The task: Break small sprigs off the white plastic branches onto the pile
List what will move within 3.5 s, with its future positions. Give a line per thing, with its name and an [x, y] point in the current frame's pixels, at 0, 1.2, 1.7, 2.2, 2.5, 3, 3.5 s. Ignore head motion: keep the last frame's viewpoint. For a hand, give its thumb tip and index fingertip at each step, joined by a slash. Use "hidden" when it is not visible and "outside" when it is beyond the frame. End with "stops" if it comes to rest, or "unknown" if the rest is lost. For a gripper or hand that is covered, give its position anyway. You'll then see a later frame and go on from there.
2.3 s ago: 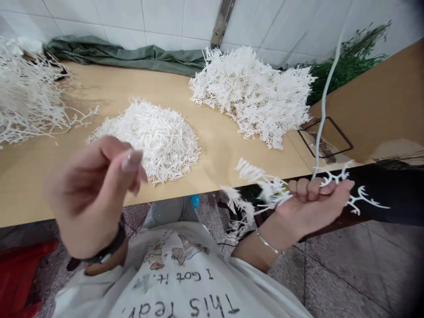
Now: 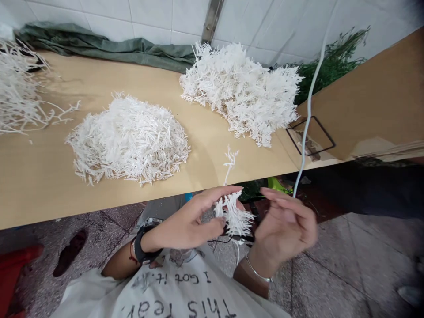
white plastic branch: [232, 210] [192, 205] [186, 207] [178, 201] [178, 198] [182, 201] [180, 205]
left hand: [227, 221]/[247, 189] [182, 212]/[200, 181] [185, 186]/[190, 187] [168, 176]/[177, 183] [171, 184]/[174, 175] [170, 205]/[178, 185] [178, 202]/[180, 192]
right hand: [283, 207]/[277, 203] [195, 193]/[189, 194] [184, 200]/[181, 194] [181, 196]/[179, 197] [182, 198]/[178, 198] [185, 197]/[185, 198] [181, 203]/[184, 204]

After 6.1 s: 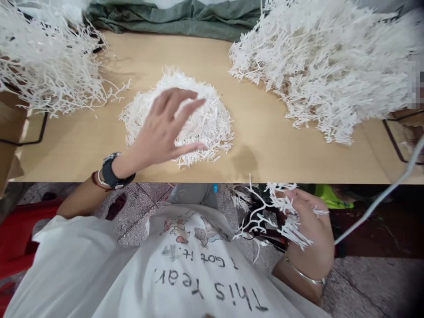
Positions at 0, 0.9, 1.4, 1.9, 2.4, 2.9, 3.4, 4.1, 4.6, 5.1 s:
white plastic branch: [273, 216] [281, 220] [276, 217] [282, 221] [280, 213] [277, 213] [277, 214] [282, 201] [285, 191] [289, 194]
pile of small white sprigs: [179, 119] [179, 119] [179, 119] [175, 115] [178, 116] [178, 115] [178, 109] [183, 115] [188, 115] [193, 112]
left hand: [205, 147]/[204, 104] [192, 209]/[194, 205] [191, 200]/[188, 203] [193, 167]/[208, 154] [200, 156]/[218, 141] [225, 171]/[250, 169] [226, 144]/[239, 129] [179, 160]/[122, 134] [185, 154]/[133, 113] [188, 150]/[147, 105]
right hand: [286, 194]/[284, 195] [299, 202]/[303, 199] [290, 200]/[291, 195] [309, 204]/[304, 197] [305, 199]/[300, 195] [306, 201]/[297, 196] [301, 200]/[290, 196] unknown

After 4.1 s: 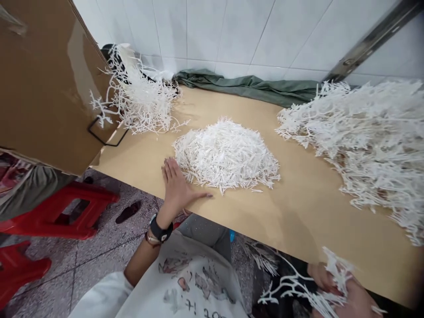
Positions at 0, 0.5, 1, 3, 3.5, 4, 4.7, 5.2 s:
white plastic branch: [328, 297] [334, 286] [340, 292] outside [287, 277] [253, 263] [301, 274] [268, 253]
pile of small white sprigs: [227, 157] [231, 158] [236, 156] [238, 151] stops
left hand: [210, 193]/[172, 157] [218, 191]/[187, 144] [221, 187]/[199, 141] [227, 191]/[253, 177] [252, 234]/[266, 210] [249, 235]/[231, 234] [237, 191]/[220, 192] [257, 235]/[244, 213]

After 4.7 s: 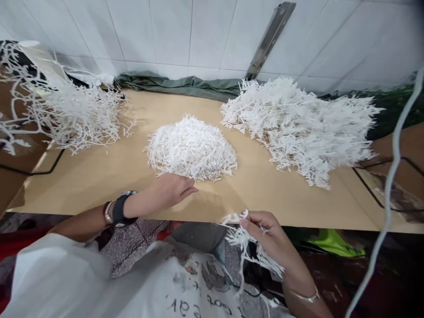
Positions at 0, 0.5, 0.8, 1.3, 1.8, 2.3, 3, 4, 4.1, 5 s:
white plastic branch: [248, 243] [225, 236] [220, 241] [211, 242] [217, 273] [258, 244] [232, 236] [228, 240] [230, 236] [222, 236]
left hand: [195, 189]/[182, 193] [213, 224]/[203, 207] [210, 234]/[200, 213] [198, 222]/[176, 238] [191, 265]/[156, 266] [193, 184]/[179, 188] [226, 231]/[211, 207] [244, 253]/[211, 249] [238, 234]/[212, 245] [223, 217]/[215, 229]
right hand: [238, 219]/[256, 240] [214, 210]/[228, 226] [208, 221]/[223, 236] [204, 223]/[217, 238] [210, 267]/[236, 271] [249, 215]/[258, 236] [217, 211]/[233, 229] [222, 235]/[223, 234] [222, 227]/[227, 233] [226, 221]/[225, 240]

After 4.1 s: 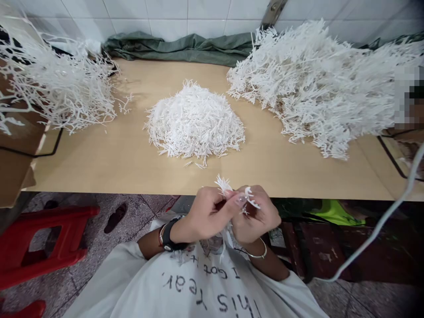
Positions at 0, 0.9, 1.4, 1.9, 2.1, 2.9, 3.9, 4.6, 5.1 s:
white plastic branch: [237, 203] [228, 205] [248, 221] [238, 202] [237, 203] [231, 202] [226, 213] [228, 204] [277, 234]
left hand: [246, 201]/[218, 212] [229, 187]/[221, 199] [160, 149]/[162, 173] [203, 158]/[192, 160] [214, 164]/[205, 167] [229, 181]/[213, 199] [221, 175]/[212, 199] [199, 159]/[188, 156] [168, 152]/[170, 167]
right hand: [229, 196]/[234, 201] [232, 190]/[232, 208] [254, 194]/[255, 215] [245, 187]/[247, 208] [240, 189]/[247, 209] [233, 187]/[241, 206] [225, 201]/[237, 225] [232, 184]/[241, 205] [296, 203]/[288, 230]

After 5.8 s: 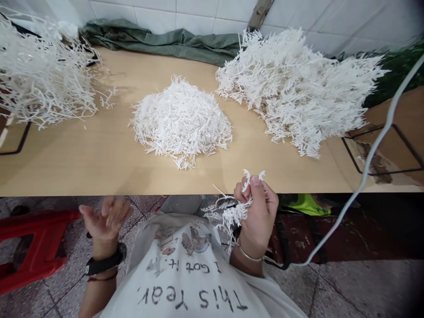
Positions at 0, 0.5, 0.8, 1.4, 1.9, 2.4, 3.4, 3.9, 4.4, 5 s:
white plastic branch: [236, 208] [222, 196] [216, 194] [201, 197] [202, 197] [223, 214] [235, 193] [261, 202] [229, 201] [229, 199]
right hand: [253, 176]/[248, 197] [241, 175]/[240, 182] [233, 176]/[232, 183] [211, 188]/[207, 183] [212, 192]/[214, 184] [231, 202]/[239, 198] [239, 186]/[248, 181] [272, 194]/[282, 192] [227, 197]/[236, 189] [228, 182]/[233, 176]

